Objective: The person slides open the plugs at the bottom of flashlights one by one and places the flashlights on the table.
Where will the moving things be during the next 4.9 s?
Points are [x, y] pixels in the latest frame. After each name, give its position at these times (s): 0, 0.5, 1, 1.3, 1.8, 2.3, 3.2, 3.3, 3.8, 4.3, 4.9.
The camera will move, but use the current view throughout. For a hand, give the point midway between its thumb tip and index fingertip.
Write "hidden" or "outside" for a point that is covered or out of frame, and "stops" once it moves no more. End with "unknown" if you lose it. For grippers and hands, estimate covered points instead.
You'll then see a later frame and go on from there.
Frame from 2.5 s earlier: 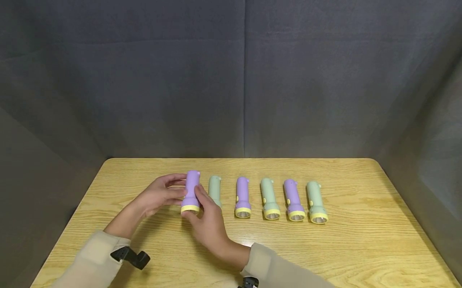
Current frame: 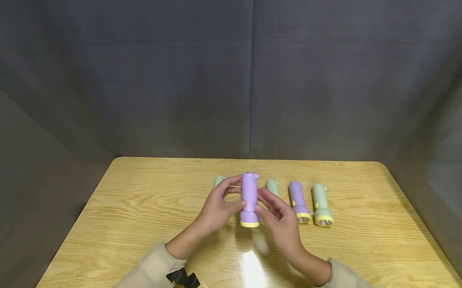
right hand: [258, 196] [257, 193] [257, 193] [255, 195] [255, 195] [256, 198] [256, 204] stops

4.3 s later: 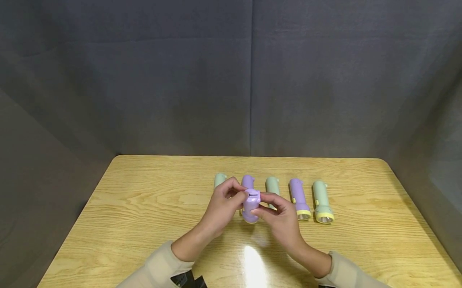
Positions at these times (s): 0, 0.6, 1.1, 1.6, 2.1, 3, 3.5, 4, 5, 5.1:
purple flashlight: [251, 206] [252, 207] [251, 207] [252, 207] [252, 207] [253, 204] [252, 205] [252, 204] [248, 195] [248, 195]
left hand: [247, 191] [248, 191] [249, 192] [250, 192] [250, 189] [249, 190] [249, 191] [249, 189] [243, 176] [243, 175]

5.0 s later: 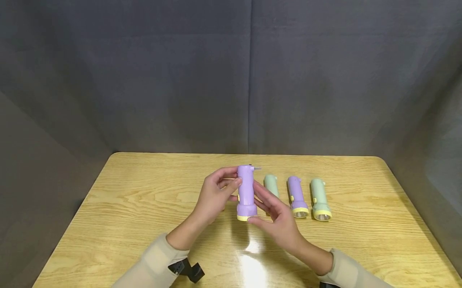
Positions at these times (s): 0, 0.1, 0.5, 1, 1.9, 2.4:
purple flashlight: [246, 193] [246, 193] [247, 193] [249, 189] [232, 187] [211, 185]
left hand: [242, 173] [241, 173] [242, 173] [243, 177] [228, 177] [208, 175]
right hand: [251, 199] [250, 200] [250, 201] [252, 196] [235, 193] [215, 189]

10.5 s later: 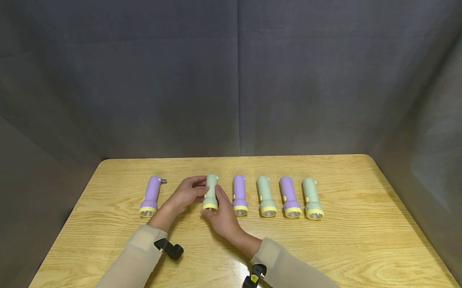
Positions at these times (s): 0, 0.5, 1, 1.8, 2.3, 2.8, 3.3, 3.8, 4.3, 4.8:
pale green flashlight: [211, 193] [212, 189] [213, 184] [219, 184] [223, 185] [229, 190] [235, 191] [239, 193] [240, 194] [242, 195]
left hand: [210, 180] [211, 176] [212, 171] [216, 171] [220, 170] [226, 174] [231, 177] [235, 181] stops
right hand: [212, 193] [213, 189] [214, 185] [221, 184] [230, 181] [235, 181] [240, 182] [243, 183] stops

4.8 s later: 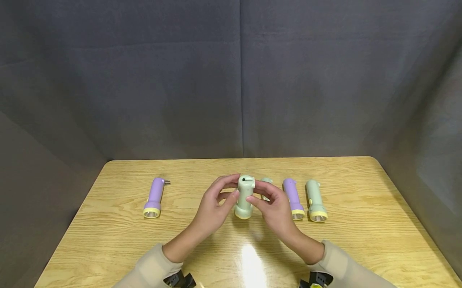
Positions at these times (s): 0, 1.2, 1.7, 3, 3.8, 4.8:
right hand: [248, 187] [243, 192] [243, 193] [242, 196] [243, 195] [247, 189]

